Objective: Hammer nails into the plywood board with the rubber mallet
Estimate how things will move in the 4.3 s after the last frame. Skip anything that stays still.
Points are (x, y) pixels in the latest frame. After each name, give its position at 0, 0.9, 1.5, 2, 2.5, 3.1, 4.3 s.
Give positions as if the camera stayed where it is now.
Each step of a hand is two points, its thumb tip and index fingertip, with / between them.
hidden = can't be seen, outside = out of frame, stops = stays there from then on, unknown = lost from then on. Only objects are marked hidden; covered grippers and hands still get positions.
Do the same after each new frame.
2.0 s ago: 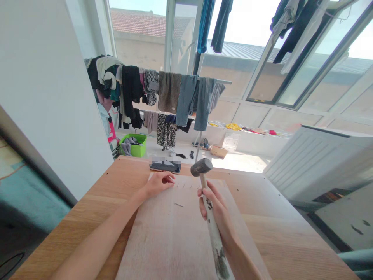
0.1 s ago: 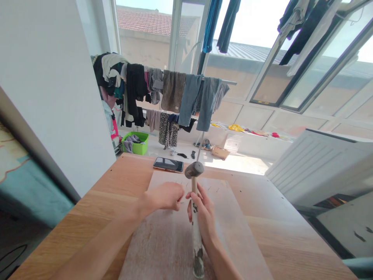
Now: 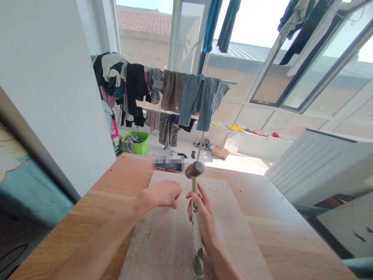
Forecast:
rubber mallet with white handle: (196, 215) (193, 216) (184, 216) (181, 218) (181, 218) (193, 217) (296, 242)
steel nail: (180, 202) (170, 180) (169, 180) hidden hidden (169, 183) (169, 183)
left hand: (173, 203)/(175, 203) (166, 183)/(169, 185) (170, 184)/(170, 181) (169, 184)/(169, 180) (169, 184)/(169, 181) (171, 185)/(172, 177) (158, 176)/(159, 170)
right hand: (193, 191)/(192, 183) (189, 192)/(187, 183) (178, 194)/(176, 184) (174, 196)/(174, 184) (174, 197)/(172, 185) (193, 195)/(193, 187) unknown

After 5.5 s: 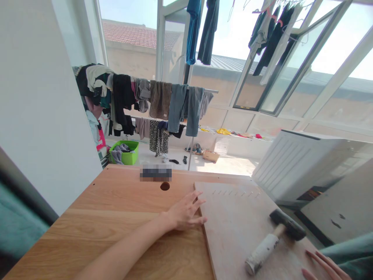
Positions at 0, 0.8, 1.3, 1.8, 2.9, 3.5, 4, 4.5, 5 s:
plywood board: (254, 229) (244, 232) (191, 229) (182, 229) stops
steel nail: (213, 193) (213, 193) (213, 193) (213, 193) (213, 193) (163, 190) hidden hidden hidden
steel nail: (250, 195) (250, 195) (250, 195) (250, 195) (250, 195) (250, 195) (250, 195) (196, 190) hidden
steel nail: (258, 195) (258, 195) (258, 195) (258, 195) (258, 195) (202, 191) hidden hidden hidden
left hand: (207, 222)/(207, 202) (202, 208)/(200, 201) (166, 199)/(158, 194) (156, 191)/(155, 183) (155, 190)/(163, 189) (154, 190)/(162, 191) (162, 187)/(168, 186) stops

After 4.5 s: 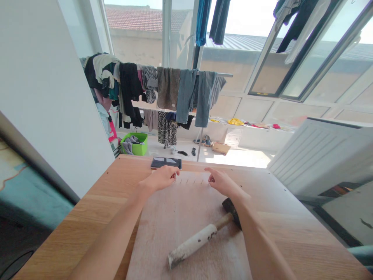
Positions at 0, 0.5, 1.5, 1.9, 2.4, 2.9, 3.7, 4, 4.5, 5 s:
left hand: (173, 179)/(179, 177) (173, 180)/(179, 179) (179, 180)/(184, 177) (180, 181)/(183, 179) (180, 182)/(184, 180) (183, 180)/(187, 177) (185, 182)/(189, 177) (184, 182)/(190, 178) (185, 182)/(190, 178) (188, 183)/(192, 177)
right hand: (213, 183)/(203, 170) (212, 183)/(203, 171) (206, 182)/(197, 170) (205, 182)/(196, 171) (205, 183)/(196, 171) (202, 180)/(192, 170) (198, 182)/(190, 172) (198, 182)/(189, 173) (197, 181)/(188, 173) (195, 183)/(189, 177)

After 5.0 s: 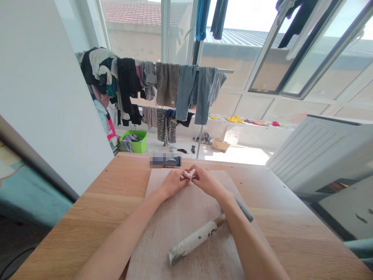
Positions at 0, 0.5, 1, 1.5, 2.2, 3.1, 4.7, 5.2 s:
plywood board: (193, 217) (193, 217) (193, 217) (193, 217) (193, 217) (193, 217) (189, 220) (151, 218)
left hand: (188, 180)/(192, 174) (190, 182)/(192, 178) (190, 182)/(190, 178) (179, 174)/(178, 168) (179, 165)/(178, 163) (178, 164)/(178, 163) outside/(149, 260) outside/(85, 251)
right hand: (195, 180)/(189, 175) (193, 180)/(187, 175) (192, 179)/(189, 176) (184, 191)/(182, 191) (170, 212)/(164, 210) (183, 193)/(181, 194) unknown

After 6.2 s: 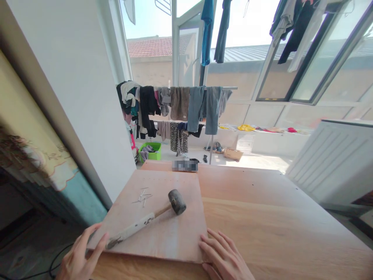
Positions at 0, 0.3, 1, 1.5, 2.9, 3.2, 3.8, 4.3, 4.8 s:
rubber mallet with white handle: (149, 218) (149, 218) (149, 218) (214, 228) hidden (250, 202) (250, 202) (253, 202) (261, 202)
plywood board: (159, 210) (175, 212) (208, 217) stops
left hand: (103, 237)/(103, 228) (123, 245)/(123, 230) (165, 226)/(165, 226) (187, 193)/(188, 195) (204, 183)/(207, 183) (221, 184)/(225, 185) (231, 184)/(234, 184) (231, 186)/(232, 186) (231, 187)/(231, 186)
right hand: (205, 260)/(199, 246) (230, 274)/(226, 253) unknown

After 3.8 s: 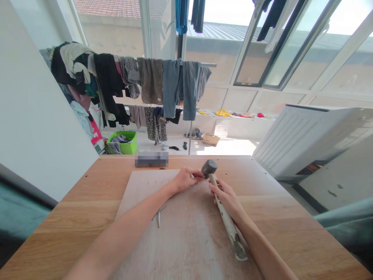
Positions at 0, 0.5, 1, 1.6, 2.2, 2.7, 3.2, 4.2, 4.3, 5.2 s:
rubber mallet with white handle: (222, 206) (224, 206) (233, 213) (226, 215) (228, 214) (228, 214) (229, 213) (219, 214) (218, 214) (215, 215)
left hand: (203, 180)/(207, 179) (203, 181)/(205, 180) (204, 182)/(203, 181) (203, 181)/(204, 181) (203, 183)/(201, 177) (156, 209)/(158, 207) (184, 184)/(187, 183) (193, 180)/(194, 181) stops
right hand: (210, 185)/(209, 185) (212, 183)/(211, 182) (220, 180)/(218, 181) (212, 183)/(213, 186) (215, 182)/(215, 184) (215, 182)/(216, 186) (216, 181)/(216, 183) (209, 186)/(205, 182) (207, 186)/(203, 183) (204, 189)/(202, 189)

